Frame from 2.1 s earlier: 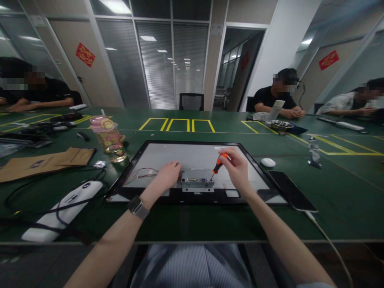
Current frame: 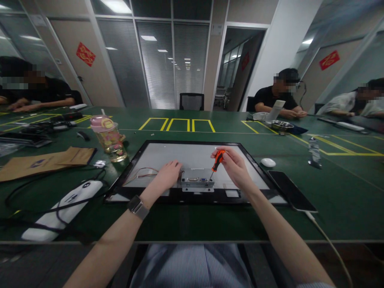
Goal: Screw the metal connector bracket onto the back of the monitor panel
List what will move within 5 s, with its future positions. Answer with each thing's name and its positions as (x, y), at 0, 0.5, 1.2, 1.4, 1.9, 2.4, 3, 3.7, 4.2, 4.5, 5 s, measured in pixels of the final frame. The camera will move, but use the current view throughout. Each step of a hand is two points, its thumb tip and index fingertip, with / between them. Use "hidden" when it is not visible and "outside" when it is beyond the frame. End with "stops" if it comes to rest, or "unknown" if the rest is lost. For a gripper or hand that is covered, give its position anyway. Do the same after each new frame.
right hand: (224, 154)/(219, 151) (225, 156)/(219, 156) (226, 153)/(216, 150) (222, 157)/(215, 151) (219, 159)/(216, 151) (219, 159)/(219, 156) (223, 157)/(220, 153) (222, 158)/(220, 155) (219, 161)/(217, 157) (222, 157)/(215, 149) (221, 157)/(216, 148)

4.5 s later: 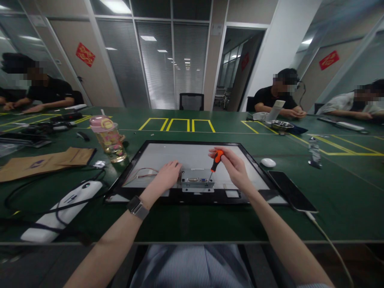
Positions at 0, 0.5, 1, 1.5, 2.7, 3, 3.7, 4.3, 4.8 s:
right hand: (222, 157)/(215, 149) (221, 157)/(216, 148) (220, 158)/(218, 153) (220, 158)/(220, 156) (224, 157)/(222, 155) (225, 155)/(219, 149) stops

